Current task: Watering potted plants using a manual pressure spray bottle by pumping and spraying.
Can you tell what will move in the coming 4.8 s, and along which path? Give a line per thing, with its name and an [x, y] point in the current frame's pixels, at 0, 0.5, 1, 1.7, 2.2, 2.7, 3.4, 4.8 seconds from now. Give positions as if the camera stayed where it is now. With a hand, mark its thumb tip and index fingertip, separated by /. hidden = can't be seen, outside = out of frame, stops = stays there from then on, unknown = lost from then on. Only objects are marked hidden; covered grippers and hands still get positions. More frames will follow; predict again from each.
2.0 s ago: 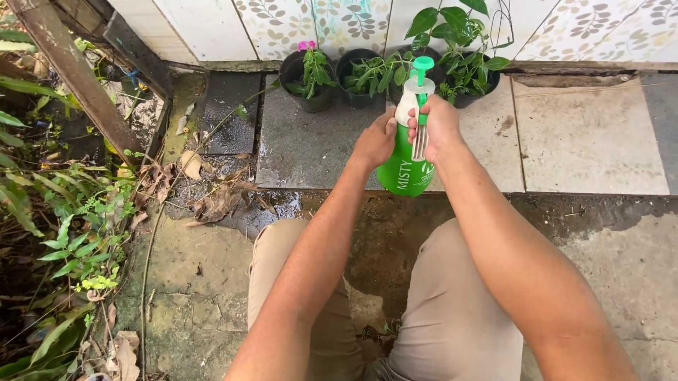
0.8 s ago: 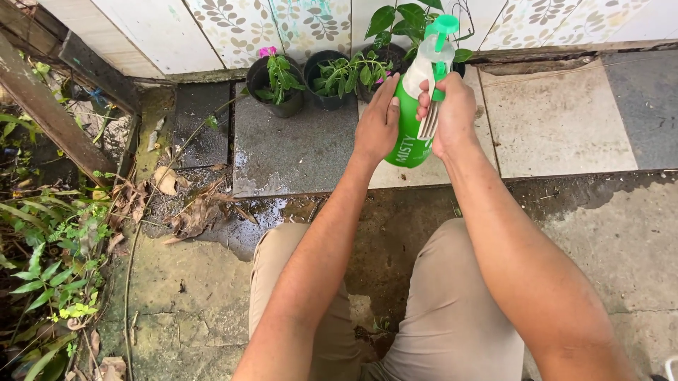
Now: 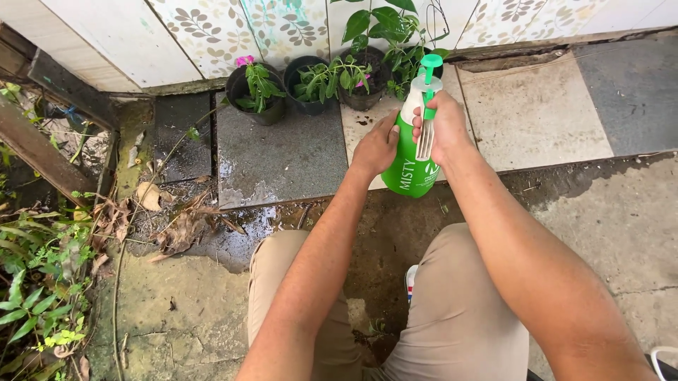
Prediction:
green pressure spray bottle: [415, 142] [411, 139] [362, 146] [369, 146] [379, 170] [380, 158] [372, 155] [335, 167]
left hand: [396, 126]/[397, 109] [388, 126]/[389, 108] [344, 130]/[342, 113] [352, 134]/[348, 117] [362, 145]/[364, 133] [354, 143]/[349, 132] [338, 146]/[343, 134] [301, 163]/[304, 150]
right hand: [425, 102]/[414, 111] [418, 97]/[406, 108] [365, 106]/[357, 114] [367, 101]/[358, 117] [381, 120]/[369, 141] [383, 118]/[374, 133] [374, 119]/[365, 132] [326, 136]/[321, 147]

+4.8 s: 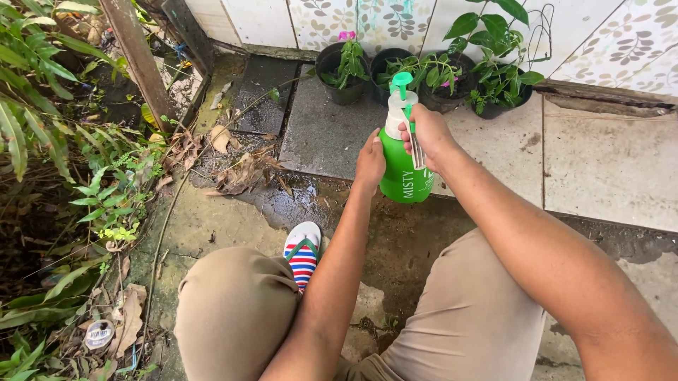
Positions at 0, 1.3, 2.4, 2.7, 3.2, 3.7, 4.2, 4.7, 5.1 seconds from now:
green pressure spray bottle: [405, 150] [458, 159] [507, 173] [508, 170] [483, 160] [465, 157] [450, 152] [435, 149] [423, 145]
left hand: [374, 138]/[378, 128] [430, 139]/[434, 129] [486, 148]/[488, 141] [484, 146]/[486, 137] [456, 142]/[457, 132] [440, 141]/[440, 131] [423, 140]/[424, 129] [410, 136]/[412, 124] [395, 134]/[396, 124]
right hand: [408, 117]/[399, 127] [477, 127]/[462, 133] [542, 141]/[522, 146] [545, 137]/[522, 143] [509, 126]/[492, 133] [485, 122]/[470, 131] [468, 118]/[453, 127] [451, 115]/[438, 122] [436, 110]/[423, 120]

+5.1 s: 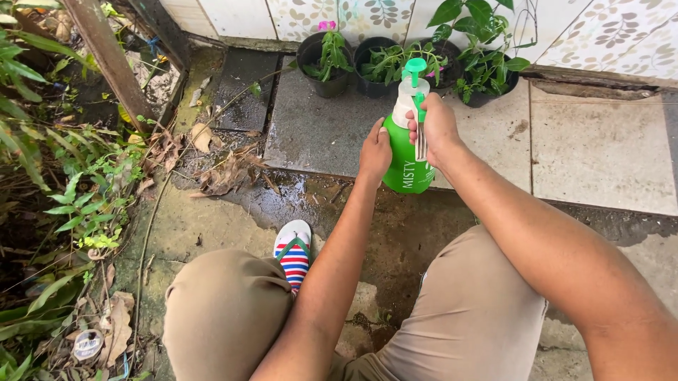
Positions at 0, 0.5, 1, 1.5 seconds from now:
green pressure spray bottle: [409, 140] [375, 132] [379, 133] [415, 136]
left hand: [381, 129]/[382, 118] [346, 125]/[346, 113] [351, 126]/[350, 115] [389, 126]/[389, 116]
right hand: [420, 104]/[408, 114] [380, 99]/[370, 109] [385, 97]/[373, 110] [427, 102]/[414, 111]

